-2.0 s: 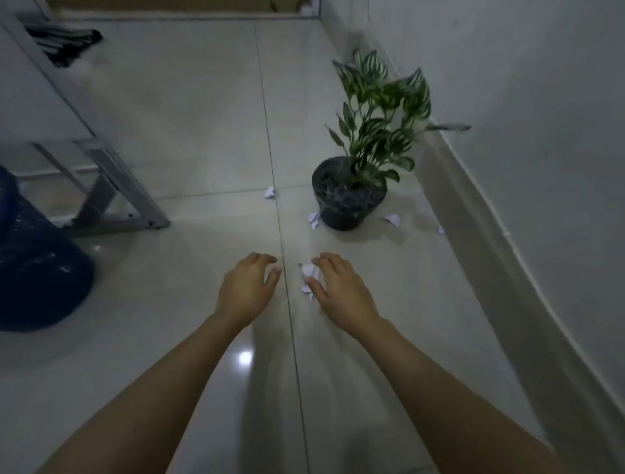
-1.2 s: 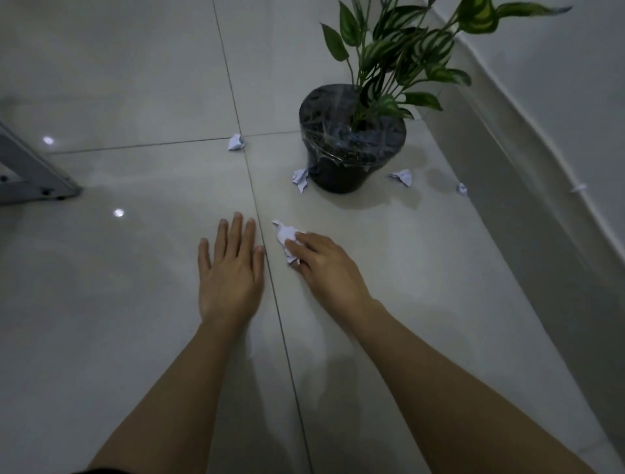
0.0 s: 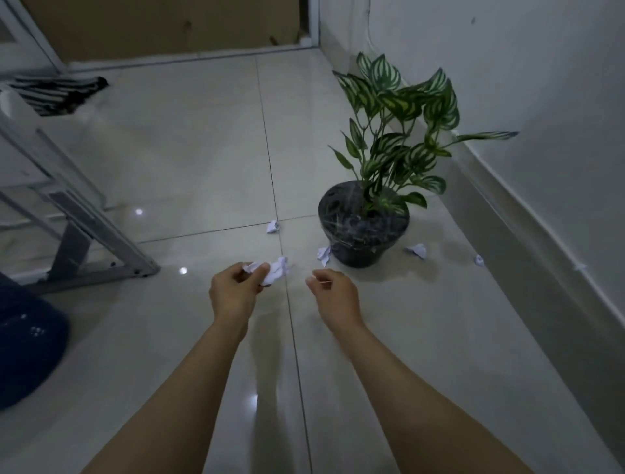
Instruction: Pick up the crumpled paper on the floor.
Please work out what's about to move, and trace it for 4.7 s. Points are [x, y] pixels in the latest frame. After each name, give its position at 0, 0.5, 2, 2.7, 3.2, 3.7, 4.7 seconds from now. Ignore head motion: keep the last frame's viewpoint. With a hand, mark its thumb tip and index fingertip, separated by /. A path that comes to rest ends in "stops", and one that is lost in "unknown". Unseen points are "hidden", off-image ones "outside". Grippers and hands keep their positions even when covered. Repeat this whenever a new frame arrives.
large crumpled white paper: [270, 270] [269, 276] [241, 308] [236, 291] [230, 268] [226, 293] [377, 316]
small crumpled white paper: [323, 255] [323, 255] [259, 292] [250, 280] hidden hidden hidden
small crumpled white paper: [271, 227] [271, 227] [271, 227] [271, 227] [268, 231] [277, 278] [400, 310]
left hand: [268, 265]/[265, 266] [263, 274]/[260, 273] [255, 292]/[258, 289] [248, 281]/[248, 279] [236, 252]/[246, 254] [248, 280]/[249, 288] [398, 306]/[403, 310]
right hand: [309, 278]/[313, 272] [308, 272]/[313, 245] [261, 295]/[267, 284] [279, 272]/[283, 264] [270, 237]/[266, 225] [275, 275]/[275, 280] [406, 316]/[401, 315]

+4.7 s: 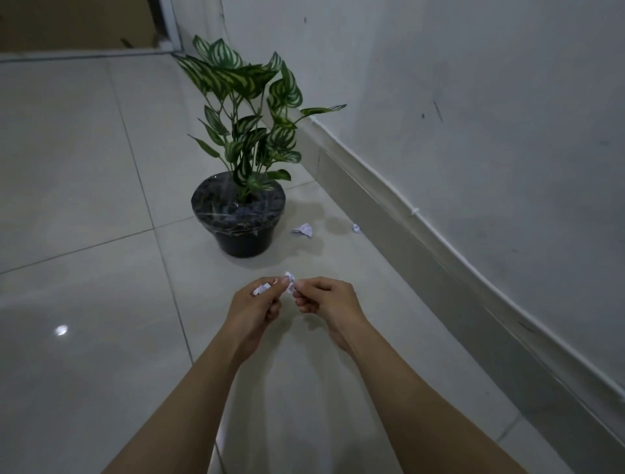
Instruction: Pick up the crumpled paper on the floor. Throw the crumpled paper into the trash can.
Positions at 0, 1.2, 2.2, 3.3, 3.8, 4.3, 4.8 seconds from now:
large crumpled white paper: [262, 288] [285, 258] [280, 259] outside hidden outside hidden
small crumpled white paper: [290, 282] [310, 246] [303, 244] outside hidden hidden hidden
small crumpled white paper: [304, 230] [304, 230] hidden outside hidden hidden hidden
left hand: [287, 278]/[293, 282] [303, 247]/[302, 257] [297, 246]/[295, 255] outside unknown
right hand: [296, 285]/[292, 286] [342, 243]/[331, 238] [306, 236]/[304, 235] outside unknown

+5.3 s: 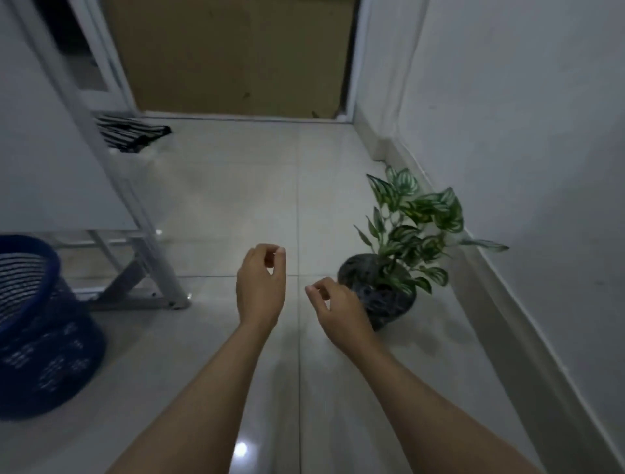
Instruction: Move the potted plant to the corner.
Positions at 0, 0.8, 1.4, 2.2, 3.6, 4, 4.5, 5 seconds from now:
striped-leaf plant in black pot: [377, 285] [376, 285] [371, 281] [377, 224] outside outside [323, 24] [327, 96]
left hand: [277, 249]/[282, 252] [331, 297]/[346, 290] [341, 295]/[348, 289] [349, 252]/[345, 231] outside outside [301, 19]/[306, 19] [313, 96]/[317, 96]
right hand: [308, 285]/[310, 292] [411, 309]/[397, 300] [409, 293]/[394, 289] [404, 253]/[403, 239] outside outside [337, 25]/[330, 30] [339, 98]/[334, 99]

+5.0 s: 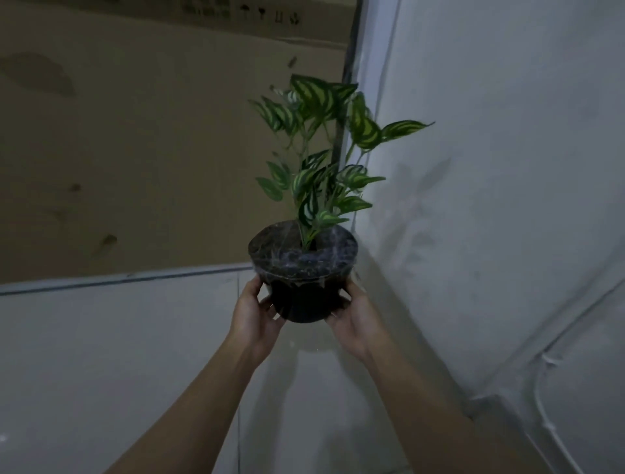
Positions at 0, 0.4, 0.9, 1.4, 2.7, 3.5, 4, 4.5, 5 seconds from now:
striped-leaf plant in black pot: [303, 256] [304, 200] [311, 251] [316, 269] [317, 263] [321, 258] stops
left hand: [266, 278]/[276, 271] [268, 220]/[279, 216] [284, 266]/[293, 262] [290, 281]/[301, 274] [306, 280]/[286, 261] [307, 269]/[289, 250] [303, 261]/[289, 246] [309, 264]/[290, 245] [308, 263]/[290, 246]
right hand: [338, 277]/[323, 271] [336, 222]/[325, 220] [336, 270]/[328, 266] [340, 288]/[331, 285] [328, 284]/[345, 266] [340, 270]/[357, 257] [339, 268]/[358, 256] [334, 269]/[355, 256] [334, 269]/[355, 255]

